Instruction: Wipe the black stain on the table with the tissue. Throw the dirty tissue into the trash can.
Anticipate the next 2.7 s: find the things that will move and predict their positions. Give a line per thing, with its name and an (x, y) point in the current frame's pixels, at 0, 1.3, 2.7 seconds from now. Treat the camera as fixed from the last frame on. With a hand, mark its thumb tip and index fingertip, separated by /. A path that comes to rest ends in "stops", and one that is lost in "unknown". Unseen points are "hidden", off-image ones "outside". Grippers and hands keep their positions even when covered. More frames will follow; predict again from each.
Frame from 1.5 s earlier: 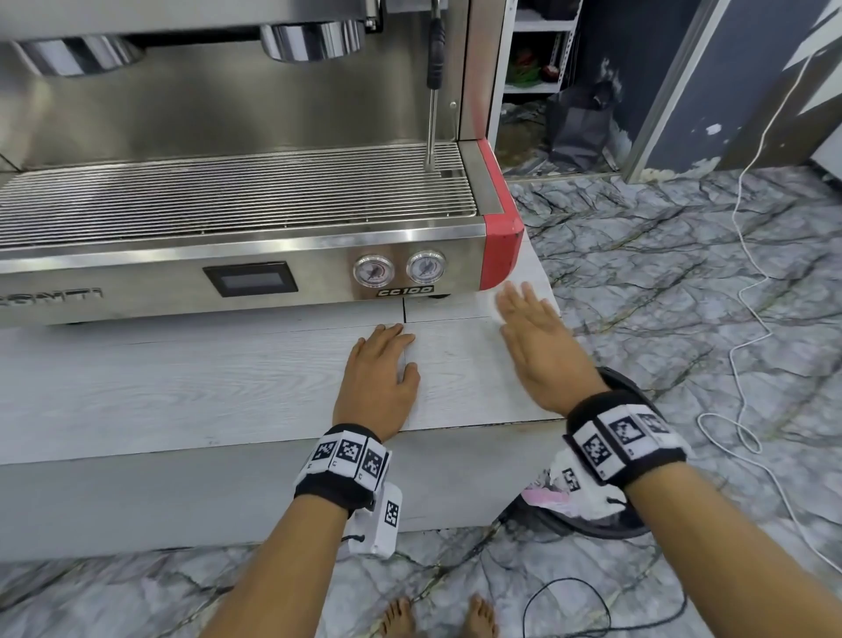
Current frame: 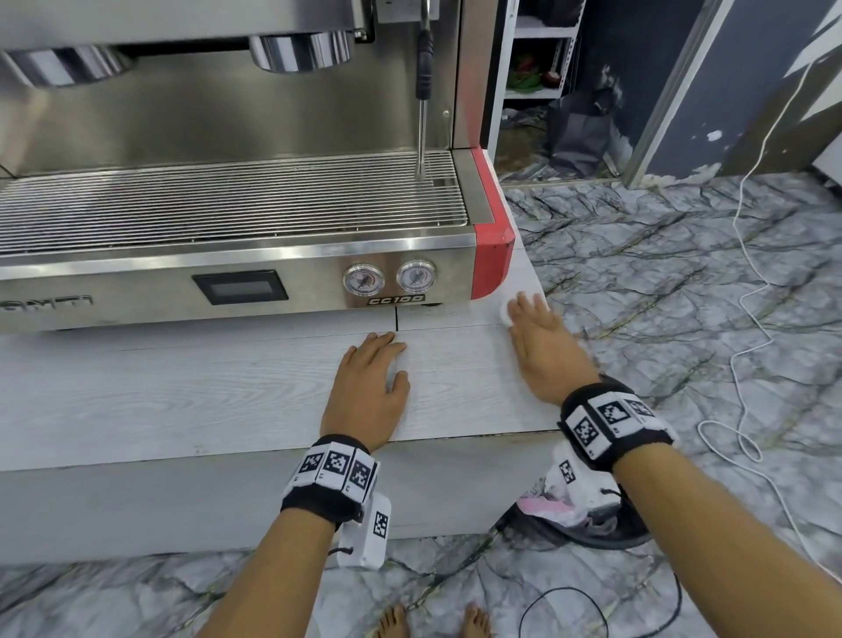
white tissue: (510, 316) (502, 352) (664, 359)
left hand: (399, 369)/(403, 340) (494, 345)/(495, 331) (657, 366)/(670, 341)
right hand: (514, 326)/(513, 299) (521, 358)/(509, 328) (666, 354)/(666, 336)

